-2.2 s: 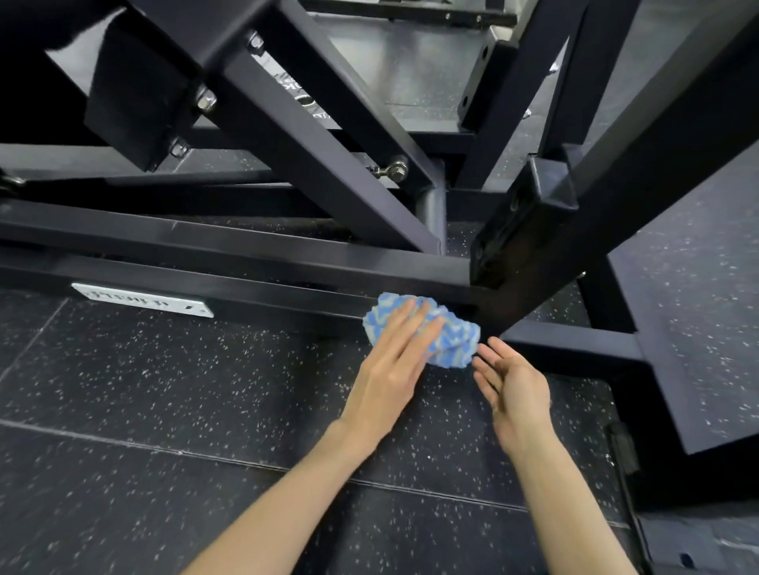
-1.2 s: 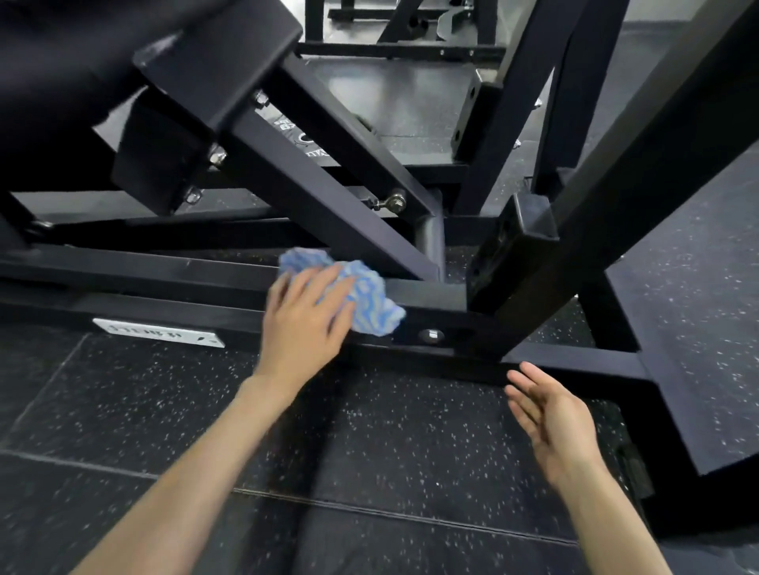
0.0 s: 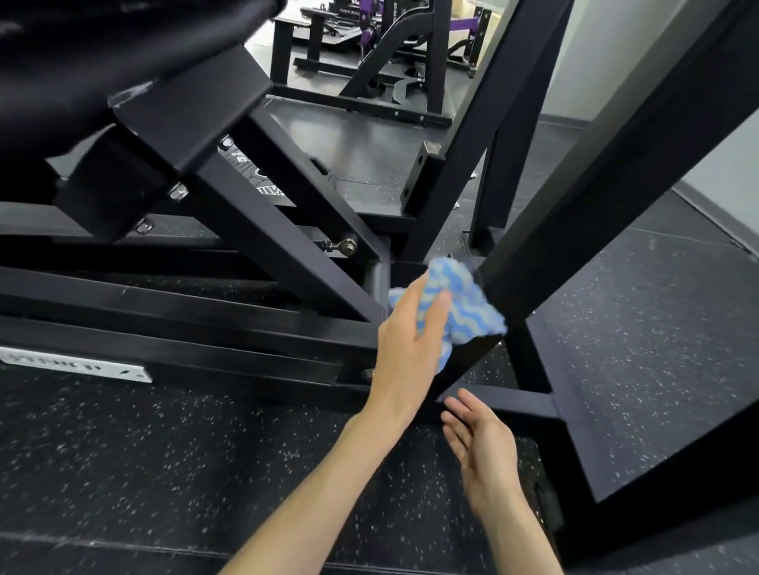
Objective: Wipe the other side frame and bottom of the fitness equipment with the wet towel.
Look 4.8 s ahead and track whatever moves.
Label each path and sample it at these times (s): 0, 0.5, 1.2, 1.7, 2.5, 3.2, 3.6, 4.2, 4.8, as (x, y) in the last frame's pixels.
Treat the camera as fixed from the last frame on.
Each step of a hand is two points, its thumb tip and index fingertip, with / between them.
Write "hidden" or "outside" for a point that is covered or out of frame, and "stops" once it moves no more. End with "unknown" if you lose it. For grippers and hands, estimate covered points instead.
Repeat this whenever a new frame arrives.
blue and white zigzag towel: (451, 308) (441, 269) (361, 274) (241, 231) (144, 352) (177, 393) (358, 409) (467, 371) (390, 365)
left hand: (450, 293)/(447, 272) (444, 239)/(450, 271) (385, 315)/(359, 319) (232, 283)/(254, 220) (129, 353)/(101, 323) (175, 387)/(147, 368) (359, 414)/(321, 392) (337, 361)/(357, 357) (325, 311)/(319, 316)
right hand: (468, 408)/(458, 387) (474, 409)/(461, 386) (458, 413)/(448, 390) (448, 415)/(434, 392) (386, 417)/(372, 394) (403, 437)/(386, 416) (390, 429)/(388, 411) (452, 379)/(482, 364) (379, 375)/(396, 367)

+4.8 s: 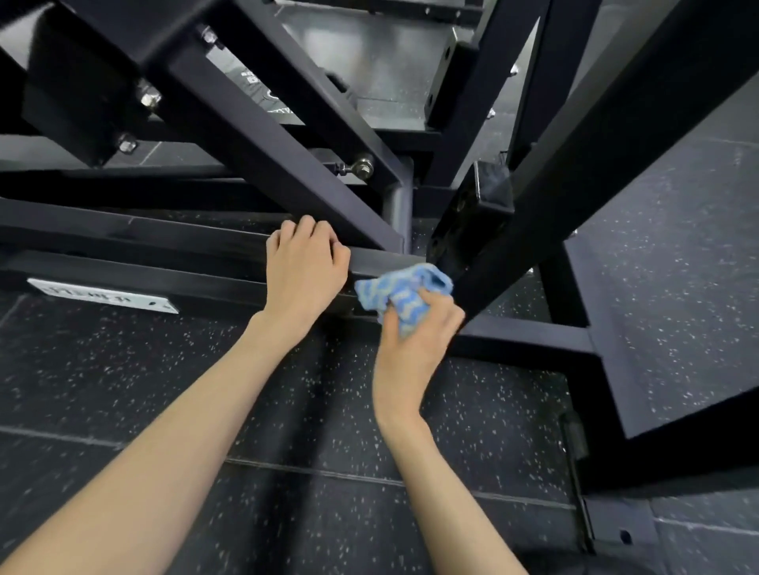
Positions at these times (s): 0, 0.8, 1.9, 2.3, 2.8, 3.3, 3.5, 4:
blue and white zigzag towel: (404, 293) (629, 340) hidden hidden hidden hidden hidden hidden
left hand: (334, 235)/(329, 242) (540, 217)/(533, 115) (592, 191)/(528, 124) (564, 214)/(534, 131) (270, 97)/(264, 11) unknown
right hand: (393, 303)/(410, 295) (612, 366)/(689, 313) unknown

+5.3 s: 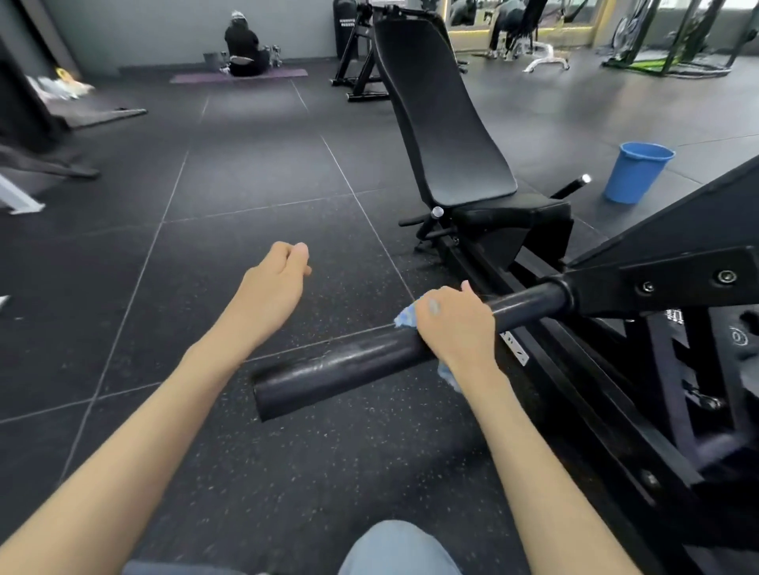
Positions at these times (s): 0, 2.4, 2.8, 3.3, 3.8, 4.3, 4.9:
blue and white zigzag towel: (417, 326) (390, 414) (377, 381) (518, 316) (542, 277) (681, 295) (608, 282)
left hand: (301, 240)/(311, 256) (337, 298)/(350, 289) (260, 207)/(308, 244) (465, 273)/(459, 269) (501, 327)/(484, 298) (505, 323)/(481, 303) (502, 325)/(482, 304)
right hand: (430, 289)/(421, 307) (423, 374)/(396, 385) (294, 342)/(300, 367) (519, 283)/(518, 295) (550, 247)/(546, 251) (653, 254)/(666, 257) (594, 295)/(587, 278)

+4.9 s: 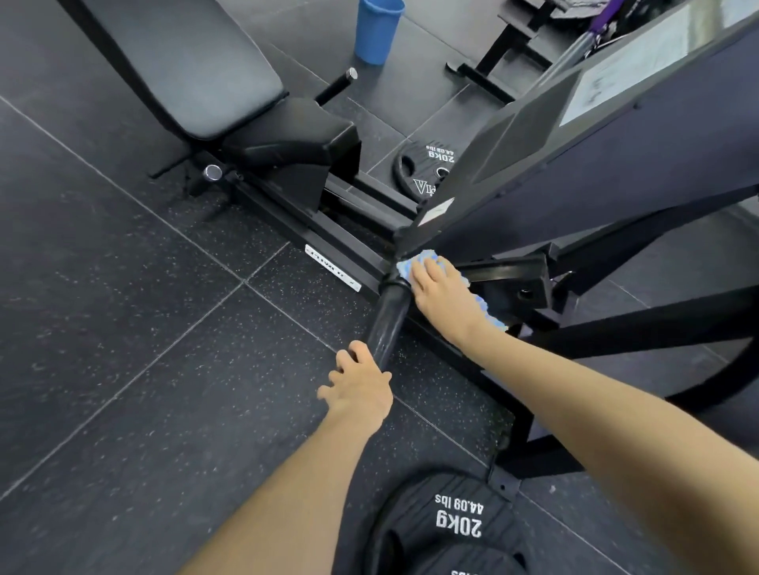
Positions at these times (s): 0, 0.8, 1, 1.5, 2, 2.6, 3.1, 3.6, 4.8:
blue and white zigzag towel: (441, 282) (445, 298) (448, 317) (503, 256) (511, 279) (544, 155) (623, 71) outside outside
left hand: (382, 369)/(351, 343) (391, 369)/(354, 335) (388, 371)/(355, 338) (399, 294)/(398, 271) (450, 257)/(466, 232) (484, 130)/(511, 105) (558, 4)/outside outside (491, 154)/(499, 140)
right hand: (436, 300)/(423, 277) (430, 327)/(429, 322) (433, 329)/(431, 309) (529, 283)/(518, 277) (534, 250)/(523, 230) (606, 79)/(578, 65) outside outside outside

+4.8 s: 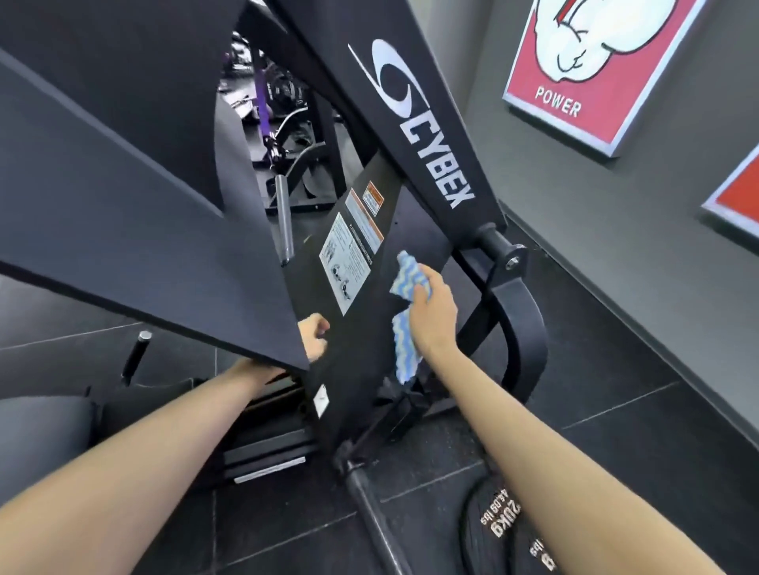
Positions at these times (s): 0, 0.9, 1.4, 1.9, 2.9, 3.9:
blue and white zigzag towel: (407, 311) (388, 300) (415, 243) (428, 250) (363, 186) (340, 231)
left hand: (319, 344)/(313, 328) (364, 294)/(365, 278) (376, 298)/(367, 277) (376, 298)/(366, 279) (301, 293)/(302, 279) (301, 286)/(306, 281)
right hand: (423, 289)/(415, 266) (391, 299)/(398, 275) (415, 246)/(422, 224) (429, 245)/(435, 233) (357, 197)/(362, 185) (338, 243)/(339, 235)

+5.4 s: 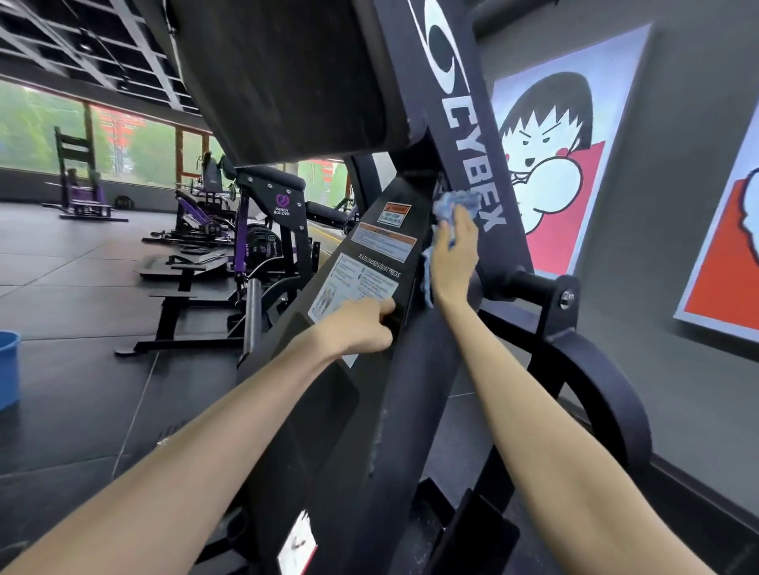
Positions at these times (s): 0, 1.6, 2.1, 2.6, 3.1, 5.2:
blue and white zigzag towel: (448, 231) (312, 446) (422, 392) (399, 441) outside (290, 562)
left hand: (373, 335)/(394, 320) (245, 432)/(270, 424) (300, 427)/(343, 382) (313, 442)/(357, 385) (371, 482)/(362, 405) outside/(134, 535)
right hand: (443, 223)/(455, 209) (337, 476)/(326, 477) (430, 415)/(448, 378) (403, 458)/(423, 406) outside outside/(288, 562)

